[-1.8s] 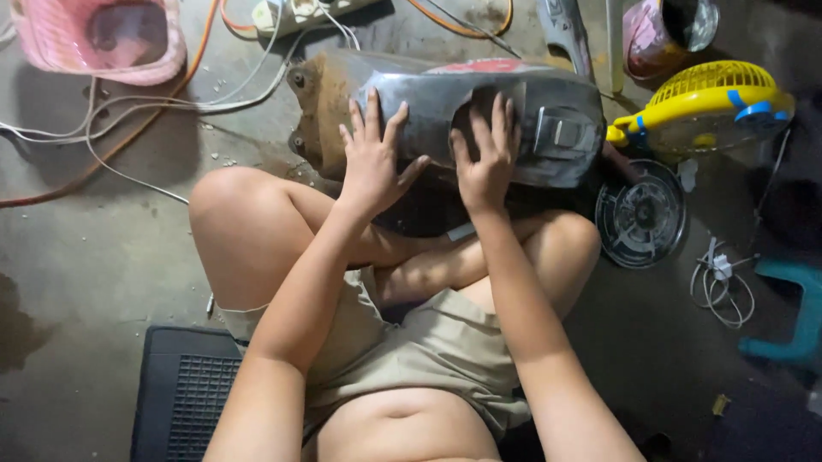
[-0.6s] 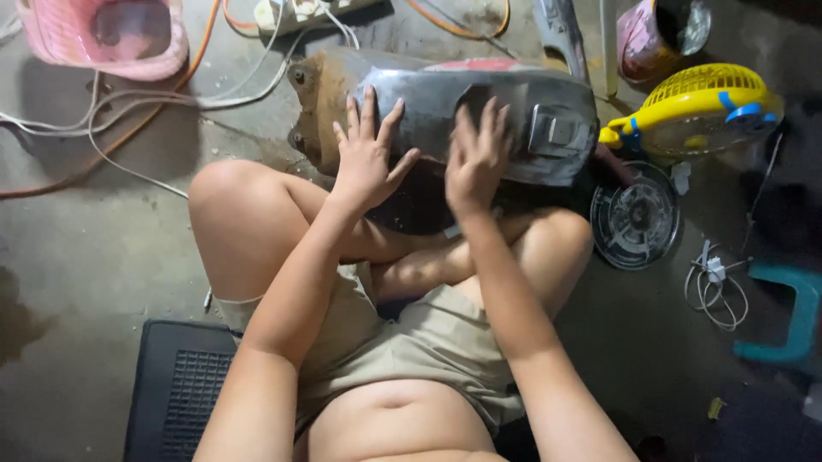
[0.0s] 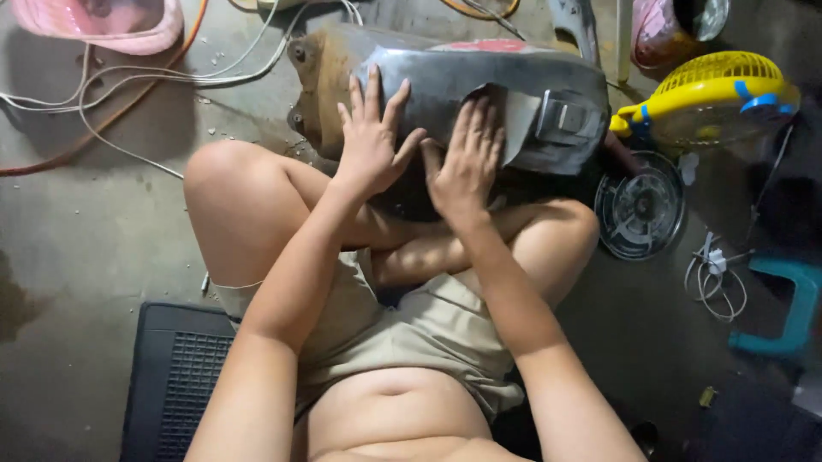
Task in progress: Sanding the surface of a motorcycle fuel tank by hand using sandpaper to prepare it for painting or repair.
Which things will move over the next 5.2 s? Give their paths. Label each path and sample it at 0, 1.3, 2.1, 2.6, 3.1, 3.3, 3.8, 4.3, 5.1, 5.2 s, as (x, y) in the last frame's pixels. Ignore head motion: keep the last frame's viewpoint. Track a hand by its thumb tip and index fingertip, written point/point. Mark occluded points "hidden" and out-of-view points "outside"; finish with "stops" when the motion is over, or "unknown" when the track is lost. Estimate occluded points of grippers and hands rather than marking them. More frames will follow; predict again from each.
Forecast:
sheet of sandpaper: (498, 122) (529, 117) (534, 99) (534, 102) (527, 106) (533, 111) (541, 102) (445, 102) (455, 91) (504, 83)
left hand: (423, 134)/(407, 82) (408, 115)/(402, 79) (404, 124)/(399, 86) (417, 135)/(402, 85) (457, 172)/(456, 123) (438, 153)/(433, 106) (395, 110)/(369, 64) (363, 80)/(360, 54) (371, 82)/(368, 54) (376, 86)/(365, 54)
right hand: (424, 142)/(471, 104) (454, 134)/(510, 97) (485, 105)/(504, 76) (492, 113)/(504, 85) (487, 113)/(497, 87) (492, 118)/(503, 91) (491, 113)/(508, 84) (383, 142)/(410, 93) (391, 139)/(420, 83) (414, 103)/(468, 57)

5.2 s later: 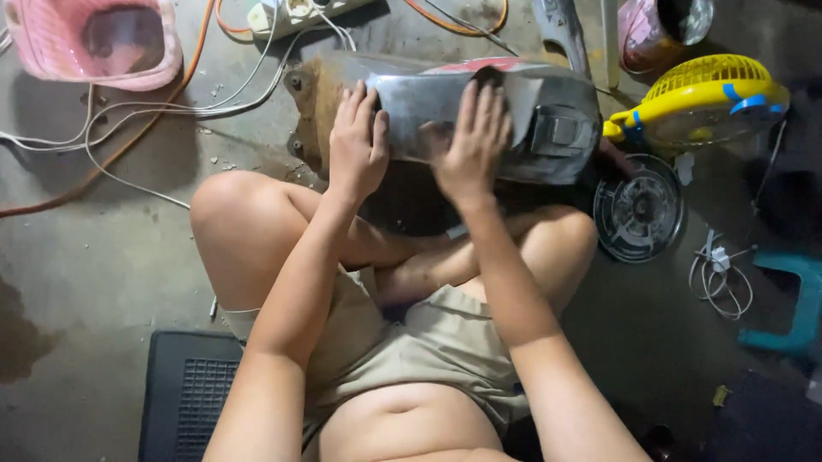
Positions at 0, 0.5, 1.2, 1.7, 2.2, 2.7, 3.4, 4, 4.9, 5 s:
sheet of sandpaper: (503, 107) (434, 144) (447, 158) (488, 125) (446, 162) (484, 135) (495, 132) (458, 150) (497, 107) (450, 136)
right hand: (420, 129)/(468, 85) (371, 207)/(402, 140) (371, 204)/(425, 148) (407, 146)/(469, 107) (376, 207)/(421, 152) (409, 155)/(460, 116) (425, 144)/(478, 111) (388, 185)/(432, 139) (422, 127)/(469, 87) (383, 181)/(421, 128)

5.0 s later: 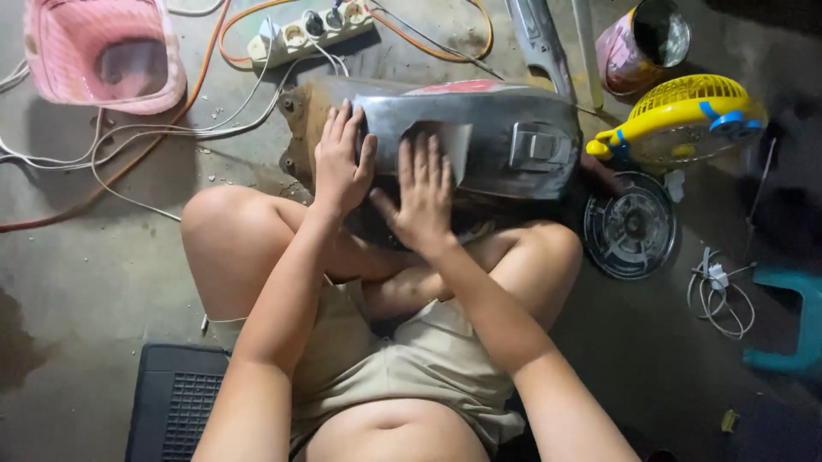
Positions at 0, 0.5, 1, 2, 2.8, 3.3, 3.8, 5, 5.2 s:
sheet of sandpaper: (435, 151) (465, 136) (466, 124) (462, 155) (445, 185) (469, 156) (442, 185) (463, 164) (453, 173)
left hand: (373, 140)/(360, 110) (374, 143)/(359, 113) (374, 143)/(359, 111) (372, 145)/(357, 113) (372, 145)/(358, 112) (398, 161)/(361, 114) stops
right hand: (372, 194)/(407, 143) (400, 155)/(437, 119) (407, 137)/(445, 98) (403, 165)/(456, 132) (383, 211)/(431, 166) (402, 169)/(458, 134) (376, 218)/(427, 168) (390, 184)/(449, 145) (385, 196)/(437, 152)

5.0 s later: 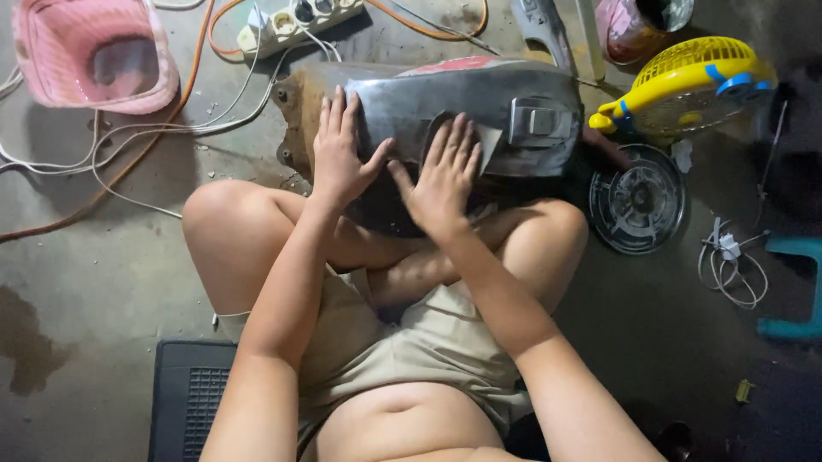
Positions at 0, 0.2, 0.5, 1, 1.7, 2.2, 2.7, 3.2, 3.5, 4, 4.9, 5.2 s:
sheet of sandpaper: (461, 142) (452, 152) (444, 159) (468, 131) (451, 154) (448, 155) (455, 149) (470, 154) (471, 154) (466, 136) (465, 143) (459, 92)
right hand: (388, 167)/(446, 124) (384, 181)/(434, 132) (378, 193)/(426, 140) (400, 149)/(454, 108) (384, 182)/(435, 135) (385, 185)/(428, 137) (408, 195)/(434, 134) (439, 207)/(447, 146) (440, 208)/(447, 147) (422, 189)/(440, 129) (424, 203)/(444, 141) (409, 140)/(436, 84)

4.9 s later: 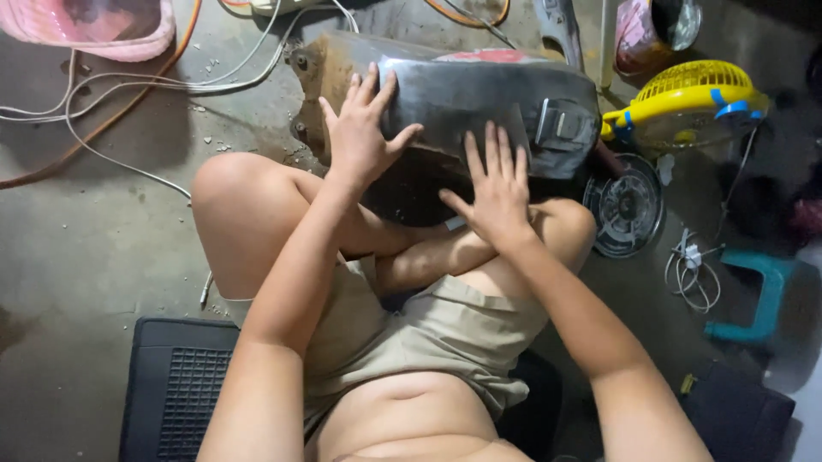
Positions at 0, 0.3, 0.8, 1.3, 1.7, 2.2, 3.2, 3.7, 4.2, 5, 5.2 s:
sheet of sandpaper: (493, 139) (493, 86) (515, 117) (515, 115) (506, 109) (501, 115) (504, 121) (496, 126) (497, 103) (501, 120) (498, 113)
right hand: (443, 194)/(472, 134) (437, 129)/(470, 75) (483, 127)/(497, 97) (475, 130)/(493, 103) (463, 116)/(490, 89) (462, 123)/(481, 99) (466, 129)/(486, 104) (462, 136)/(485, 100) (463, 115)/(479, 83) (462, 130)/(488, 89) (464, 121)/(485, 85)

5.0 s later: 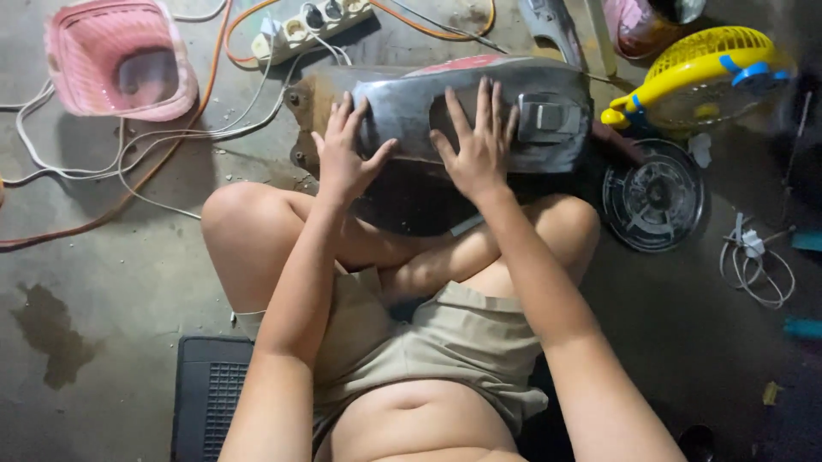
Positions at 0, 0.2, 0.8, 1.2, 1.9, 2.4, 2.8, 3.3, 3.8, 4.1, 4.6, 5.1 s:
sheet of sandpaper: (466, 118) (464, 112) (461, 115) (468, 102) (468, 98) (465, 106) (471, 90) (457, 109) (457, 89) (432, 123) (440, 88) (422, 115)
left hand: (394, 147)/(365, 99) (392, 147)/(363, 102) (390, 143)/(361, 98) (390, 144)/(360, 99) (391, 143)/(361, 99) (391, 147)/(361, 101) (390, 141)/(360, 95) (389, 142)/(359, 96) (389, 141)/(359, 98) (391, 144)/(360, 97) (382, 136)/(356, 97) (372, 127)/(359, 96)
right hand: (429, 134)/(448, 91) (430, 125)/(448, 87) (425, 132)/(435, 91) (433, 116)/(446, 77) (437, 111)/(447, 74) (432, 126)/(440, 87) (444, 103)/(460, 67) (428, 134)/(436, 92) (428, 105)/(443, 64) (406, 150)/(412, 107) (408, 109)/(424, 67) (375, 156)/(400, 101)

